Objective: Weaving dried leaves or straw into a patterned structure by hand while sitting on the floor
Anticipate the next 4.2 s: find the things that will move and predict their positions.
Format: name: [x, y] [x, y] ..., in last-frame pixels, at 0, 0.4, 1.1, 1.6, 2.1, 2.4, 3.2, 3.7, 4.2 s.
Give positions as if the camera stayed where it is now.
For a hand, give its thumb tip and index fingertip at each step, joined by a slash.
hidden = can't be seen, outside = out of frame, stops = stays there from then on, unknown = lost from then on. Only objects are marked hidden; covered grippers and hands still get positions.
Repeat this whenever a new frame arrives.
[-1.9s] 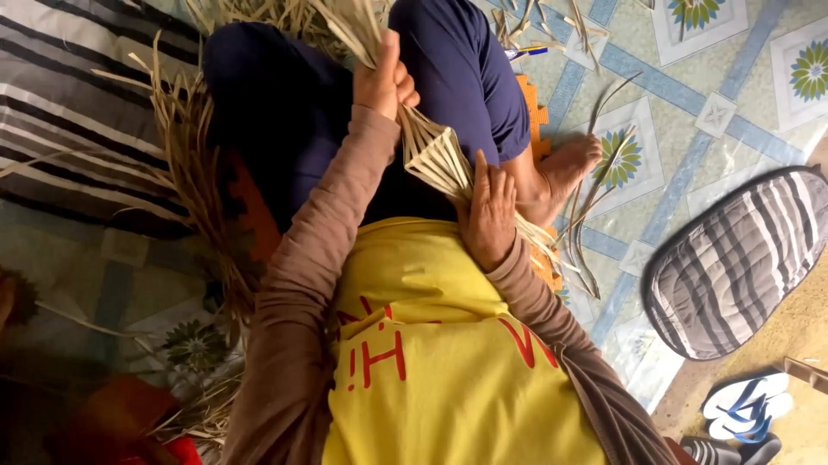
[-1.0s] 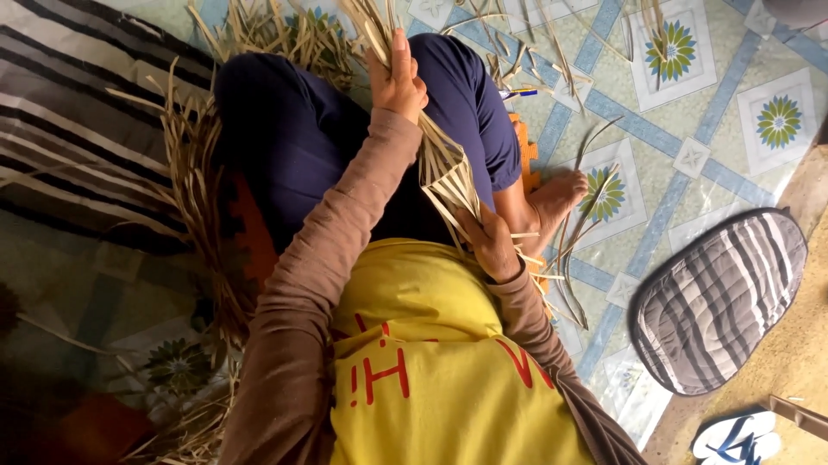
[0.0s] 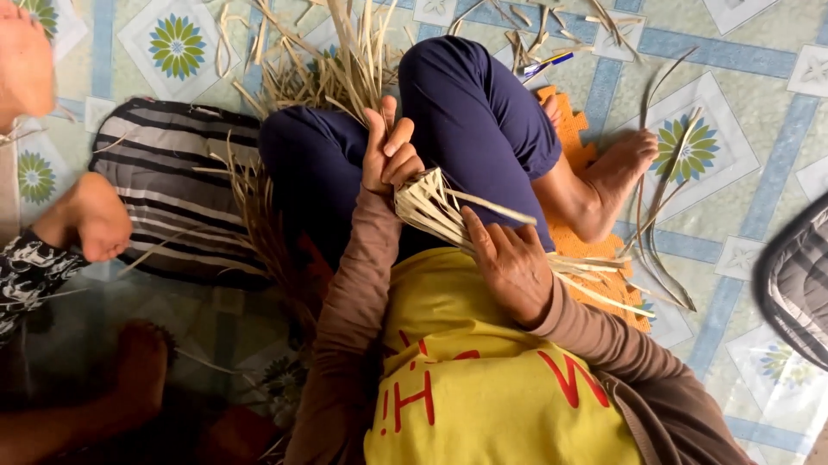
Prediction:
partly woven straw bundle: [424, 201] [423, 202] [441, 182] [452, 170] [446, 170] [453, 170] [450, 165] [453, 167] [457, 171]
left hand: [365, 115]/[387, 96] [368, 115]/[388, 96] [385, 103]/[406, 101] [352, 88]/[350, 76] [421, 224]/[414, 229] outside [436, 182]/[432, 176] [443, 174]/[433, 186] [453, 166]/[441, 173]
right hand: [476, 241]/[465, 202] [470, 247]/[466, 209] [453, 212]/[474, 143] [472, 211]/[486, 187] [478, 212]/[484, 187] [480, 212]/[490, 192] [476, 214]/[485, 186] [480, 211]/[482, 190] [487, 203]/[480, 191]

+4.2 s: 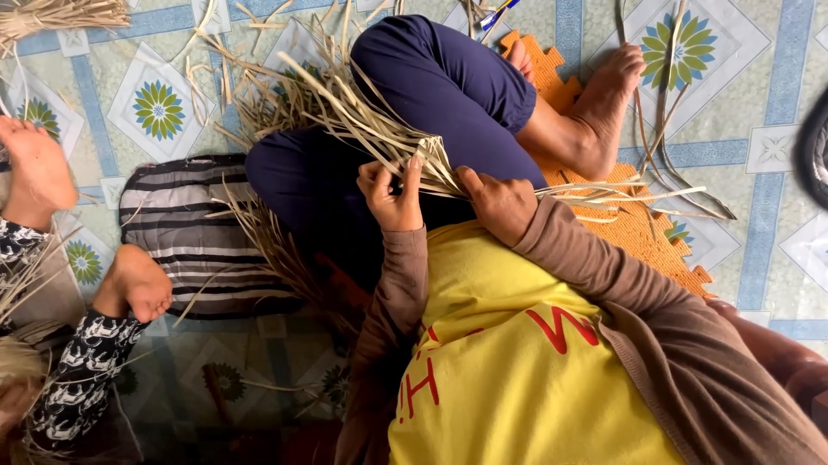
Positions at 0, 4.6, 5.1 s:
right hand: [473, 181]/[461, 171] [468, 189]/[455, 154] [471, 184]/[452, 150]

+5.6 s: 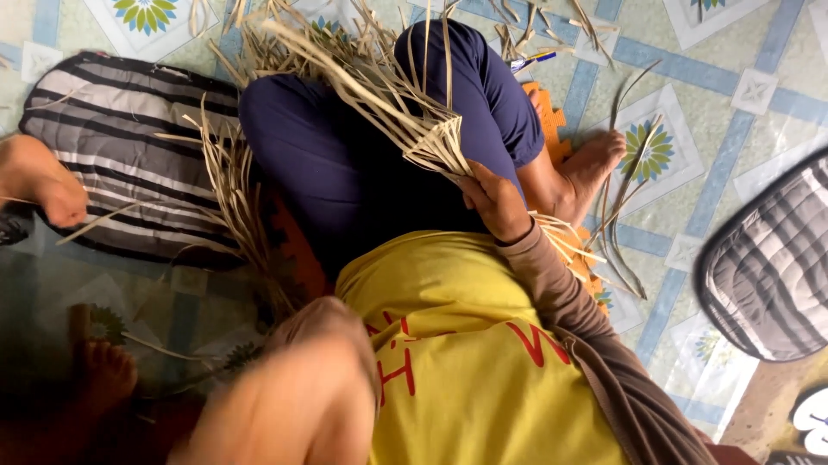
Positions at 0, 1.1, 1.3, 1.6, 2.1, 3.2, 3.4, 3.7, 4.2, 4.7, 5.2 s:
partly woven straw bundle: [437, 142] [432, 144] [431, 143] [426, 147] [412, 164] [397, 167] [396, 166] [401, 166] [397, 183] [398, 180] [401, 169]
left hand: outside/[275, 428] [419, 141]/[396, 146] [421, 142]/[396, 146] [413, 140]/[397, 136] [393, 161]/[392, 162] [364, 198]/[408, 175] [367, 191]/[410, 162] [386, 182]/[398, 162] [356, 176]/[391, 162] [312, 112]/[331, 104] [269, 118]/[212, 118]
right hand: [462, 184]/[456, 170] [464, 177]/[465, 178] [462, 178]/[462, 188] [448, 185]/[455, 176] [440, 189]/[437, 161] [448, 188]/[416, 166] [445, 188]/[417, 166] [448, 187]/[418, 164] [443, 192]/[411, 169] [429, 205]/[411, 211] [431, 200]/[414, 203]

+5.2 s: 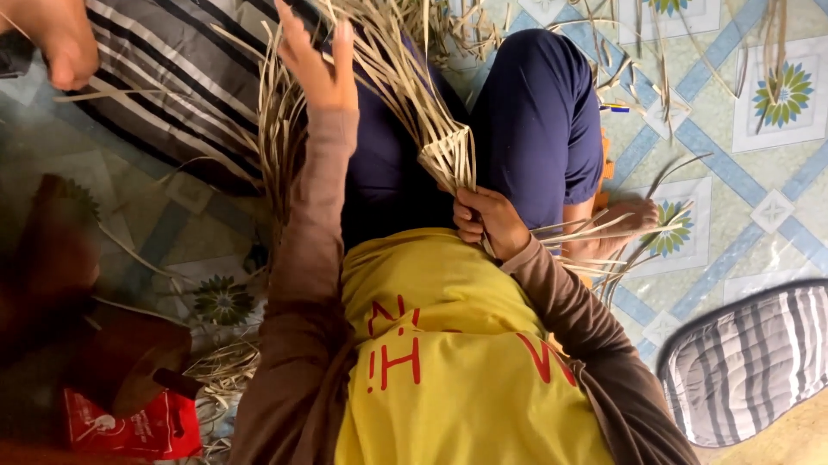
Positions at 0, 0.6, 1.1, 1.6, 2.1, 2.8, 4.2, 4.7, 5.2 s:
partly woven straw bundle: [446, 150] [445, 148] [441, 151] [440, 151] [438, 148] [435, 150] [427, 160] [419, 171] [400, 171]
left hand: [350, 37]/[289, 4] [404, 153]/[413, 148] [412, 154]/[415, 147] [404, 153]/[415, 147] [401, 150]/[409, 143] [425, 151]/[389, 140] [433, 151]/[394, 130] [402, 167]/[357, 145] [375, 189]/[347, 181]
right hand: [463, 191]/[443, 187] [466, 190]/[457, 196] [463, 188]/[447, 203] [456, 189]/[438, 197] [465, 179]/[453, 206] [458, 190]/[466, 222] [442, 200]/[443, 214] [433, 204]/[441, 183] [444, 197]/[421, 172]

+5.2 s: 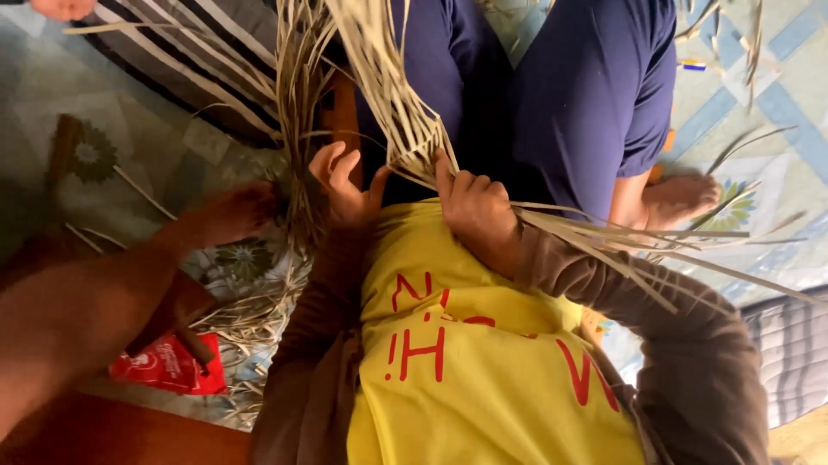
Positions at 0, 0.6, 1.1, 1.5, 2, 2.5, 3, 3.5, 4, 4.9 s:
partly woven straw bundle: [417, 145] [411, 139] [410, 136] [425, 132] [425, 132] [426, 138] [425, 139] [440, 146] [442, 151] [465, 119]
left hand: [388, 161]/[358, 151] [406, 157]/[417, 151] [414, 149]/[430, 134] [386, 154]/[368, 117] [392, 142]/[398, 134] [412, 138]/[390, 155] [418, 130]/[399, 152] [442, 119]/[435, 114] [392, 84]/[395, 106] [467, 112]/[442, 121]
right hand: [463, 177]/[439, 147] [452, 182]/[429, 151] [453, 182]/[431, 146] [462, 168]/[454, 129] [450, 174]/[452, 140] [457, 172]/[455, 142] [453, 174]/[454, 148] [475, 184]/[476, 176] [486, 182]/[487, 186] [584, 285]/[586, 226]

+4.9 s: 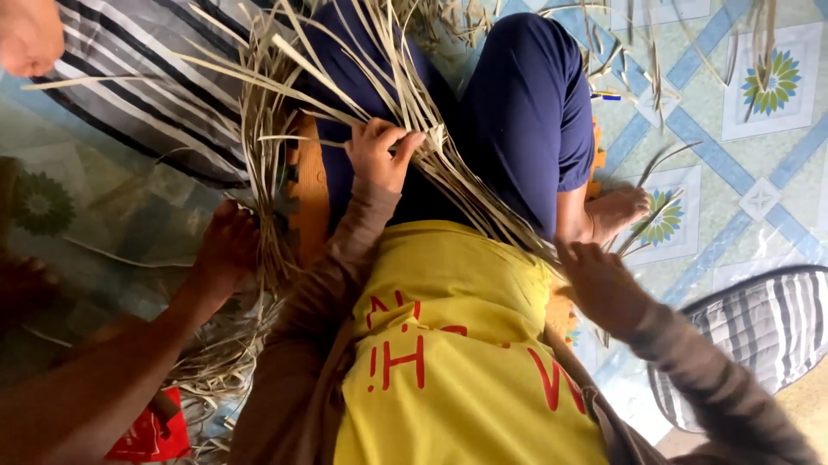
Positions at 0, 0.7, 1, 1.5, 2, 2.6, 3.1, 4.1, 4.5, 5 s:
partly woven straw bundle: [428, 139] [430, 159] [436, 169] [446, 162] [448, 151] stops
small bunch of loose straw strips: hidden hidden hidden hidden hidden hidden [222, 106] [245, 95] [262, 76] [251, 84]
left hand: [429, 133]/[407, 144] [383, 173]/[351, 155] [392, 125]/[343, 107] [440, 117]/[400, 75] [223, 147]/[212, 139] [225, 109]/[225, 141] [235, 117]/[228, 107] [241, 102]/[239, 96] [275, 85]/[273, 94] [260, 93]/[264, 101]
right hand: [559, 285]/[553, 229] [413, 186]/[452, 99] [419, 194]/[456, 117] [423, 204]/[458, 123] [511, 140]/[504, 119] [523, 126]/[517, 109] stops

